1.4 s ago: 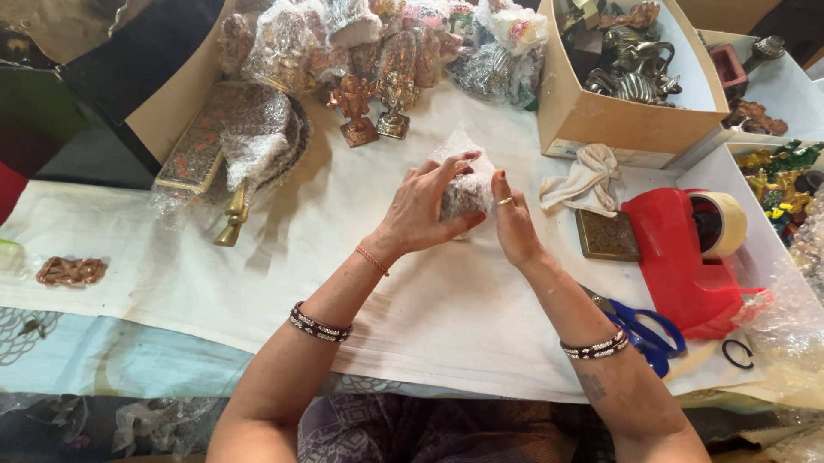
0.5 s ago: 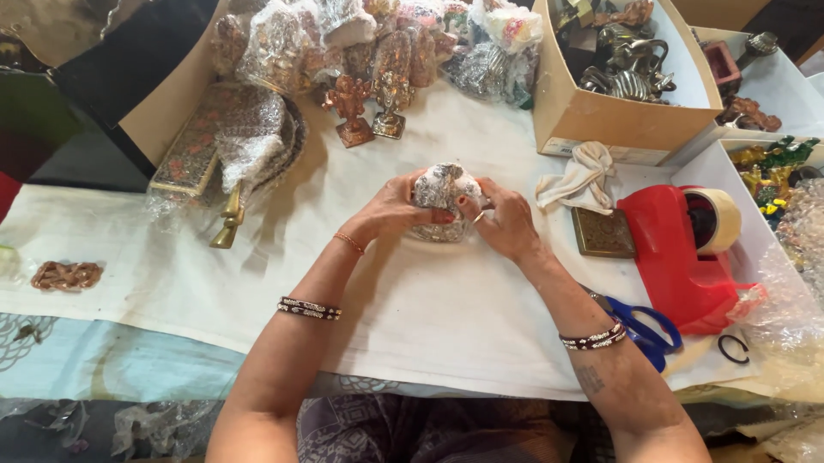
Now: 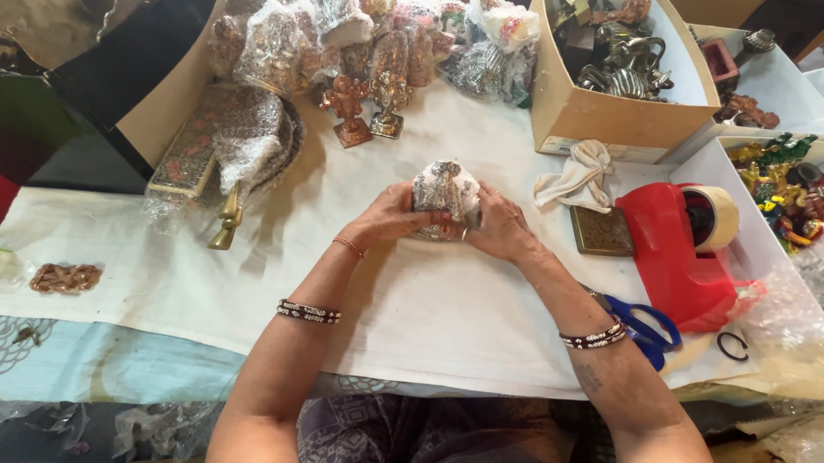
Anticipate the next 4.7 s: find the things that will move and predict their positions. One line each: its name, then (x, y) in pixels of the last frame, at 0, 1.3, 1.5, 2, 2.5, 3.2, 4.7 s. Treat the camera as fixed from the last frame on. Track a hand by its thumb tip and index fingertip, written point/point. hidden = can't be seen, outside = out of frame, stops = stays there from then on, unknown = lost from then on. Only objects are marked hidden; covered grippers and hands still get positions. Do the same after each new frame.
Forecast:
bubble-wrapped metal idol: (444, 197) (416, 155) (453, 177) (458, 193) (454, 192) (468, 152) (455, 69)
left hand: (444, 220)/(447, 198) (424, 178)/(423, 167) (457, 206)/(458, 186) (446, 225)/(447, 181) (453, 223)/(446, 178) (461, 223)/(434, 169) (467, 236)/(456, 195)
right hand: (454, 232)/(468, 190) (465, 189)/(485, 159) (473, 191)/(484, 165) (474, 221)/(465, 177) (452, 223)/(459, 186) (462, 186)/(484, 160) (453, 106)/(475, 92)

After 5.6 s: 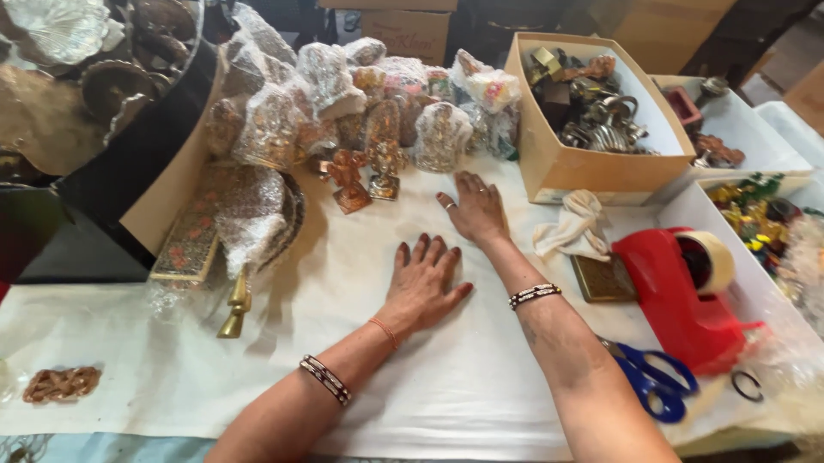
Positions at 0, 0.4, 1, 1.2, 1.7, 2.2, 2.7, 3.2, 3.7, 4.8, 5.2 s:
small brass figurine: (385, 170) (385, 170) (385, 170) (385, 170) (385, 170) (385, 170) (385, 170) (385, 170) (385, 170) (413, 179) (413, 179)
left hand: (468, 287)/(452, 249) (455, 268)/(437, 236) (446, 265)/(441, 263) (443, 275)/(441, 262) (449, 282)/(457, 249) (452, 278)/(460, 264) (449, 277)/(447, 250) (405, 247)/(406, 226) (351, 194)/(336, 173) (415, 204)/(410, 188) (359, 177)/(314, 165)
right hand: (440, 198)/(458, 172) (439, 238)/(447, 207) (447, 318)/(449, 273) (452, 339)/(450, 292) (440, 274)/(449, 231) (453, 286)/(437, 239) (430, 312)/(415, 271) (418, 303)/(420, 283) (423, 296)/(426, 285) stops

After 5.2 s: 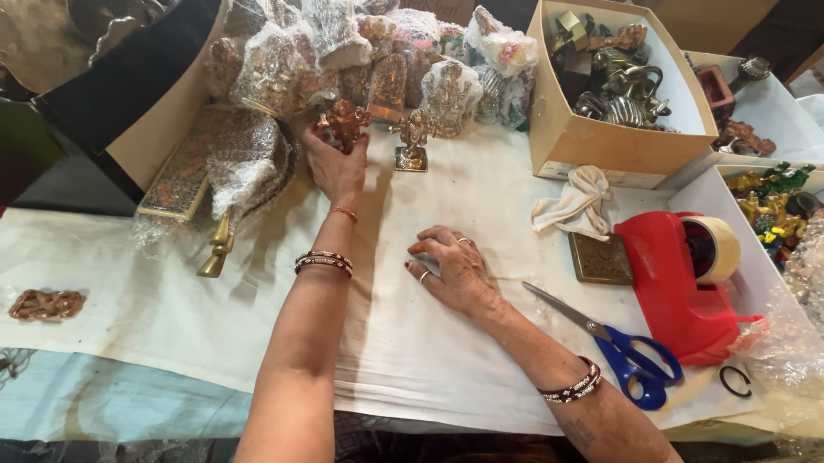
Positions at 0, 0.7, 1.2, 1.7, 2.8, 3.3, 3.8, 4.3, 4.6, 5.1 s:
copper multi-armed figurine: (344, 131) (359, 130) (359, 130) (362, 136) hidden (373, 132) (374, 128) (376, 139) stops
left hand: (360, 135)/(313, 117) (394, 148)/(391, 123) (452, 196)/(445, 160) (343, 137)/(330, 139) (377, 146)/(369, 110) (446, 187)/(435, 162) (378, 138)/(332, 112) (382, 133)/(374, 130) stops

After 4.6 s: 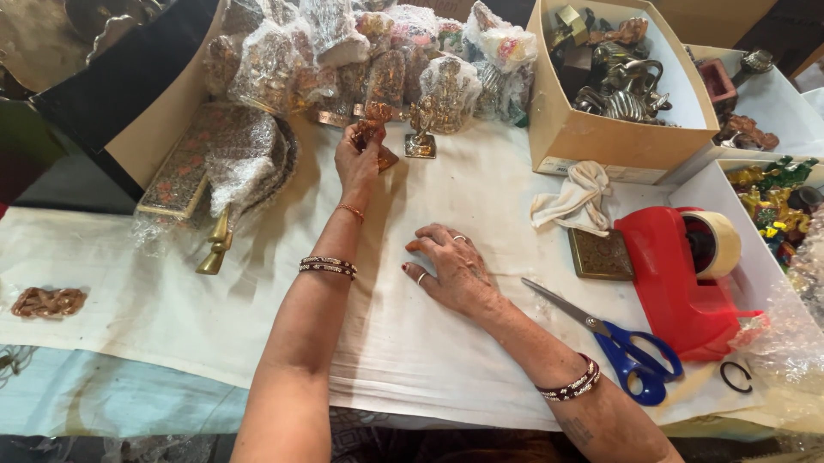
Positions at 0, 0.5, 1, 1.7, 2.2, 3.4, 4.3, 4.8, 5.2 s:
copper multi-armed figurine: (375, 135) (380, 136) (384, 141) (395, 144) (396, 145) (403, 150) (465, 186) stops
small brass figurine: (421, 129) (421, 129) (421, 129) (421, 129) (421, 129) (421, 129) (421, 129) (420, 125) (364, 120)
left hand: (383, 130)/(374, 127) (382, 129)/(376, 127) (387, 133)/(385, 130) (406, 149)/(393, 142) (409, 149)/(395, 144) (413, 149)/(402, 150) (404, 153)/(412, 131) (408, 148)/(409, 111) (367, 127)/(350, 97)
right hand: (408, 268)/(412, 250) (409, 269)/(413, 249) (409, 269)/(413, 250) (410, 270)/(413, 250) (414, 270)/(415, 250) (414, 268)/(415, 249) (441, 224)/(456, 195) (439, 225)/(451, 197) (439, 225)/(450, 200)

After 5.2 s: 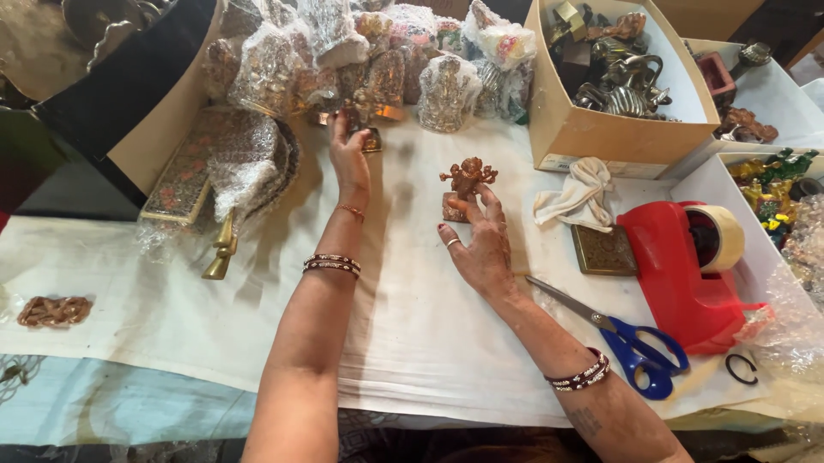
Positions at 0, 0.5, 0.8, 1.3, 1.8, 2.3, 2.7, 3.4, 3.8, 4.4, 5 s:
copper multi-armed figurine: (466, 188) (465, 189) (460, 190) (455, 192) (447, 193) (445, 190) (453, 187) stops
small bubble wrap piece: hidden hidden hidden hidden hidden hidden hidden hidden hidden outside (714, 437)
left hand: (367, 131)/(348, 101) (338, 126)/(316, 121) (374, 157)/(330, 128) (397, 192)/(373, 164) (415, 214)/(424, 209) (415, 213)/(422, 205) (417, 215)/(424, 203) (419, 215)/(426, 204) (419, 212)/(425, 201) (427, 216)/(425, 204) outside/(707, 413)
right hand: (441, 228)/(452, 202) (454, 224)/(465, 201) (459, 213)/(482, 190) (459, 218)/(475, 189) (460, 223)/(459, 207) (442, 233)/(460, 203) (435, 303)/(447, 263) outside outside outside outside/(716, 432)

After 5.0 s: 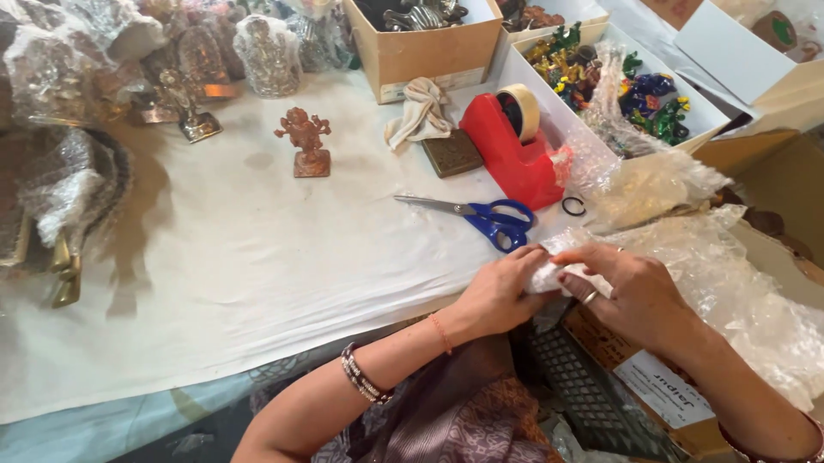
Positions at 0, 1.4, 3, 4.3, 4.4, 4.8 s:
small bubble wrap piece: (560, 264) (524, 286) (364, 227) (312, 173) (300, 163) (266, 163)
larger bubble wrap sheet: (599, 280) (600, 353) (741, 281) hidden hidden hidden
left hand: (555, 300)/(552, 250) (474, 272)/(496, 250) (337, 217)/(336, 207) (300, 179)/(296, 169) (286, 169)/(276, 162) (241, 160)/(236, 152)
right hand: (564, 282)/(560, 259) (582, 274)/(570, 256) (757, 251)/(759, 239) (456, 198)/(457, 181) (399, 189)/(396, 163) (319, 160)/(331, 115)

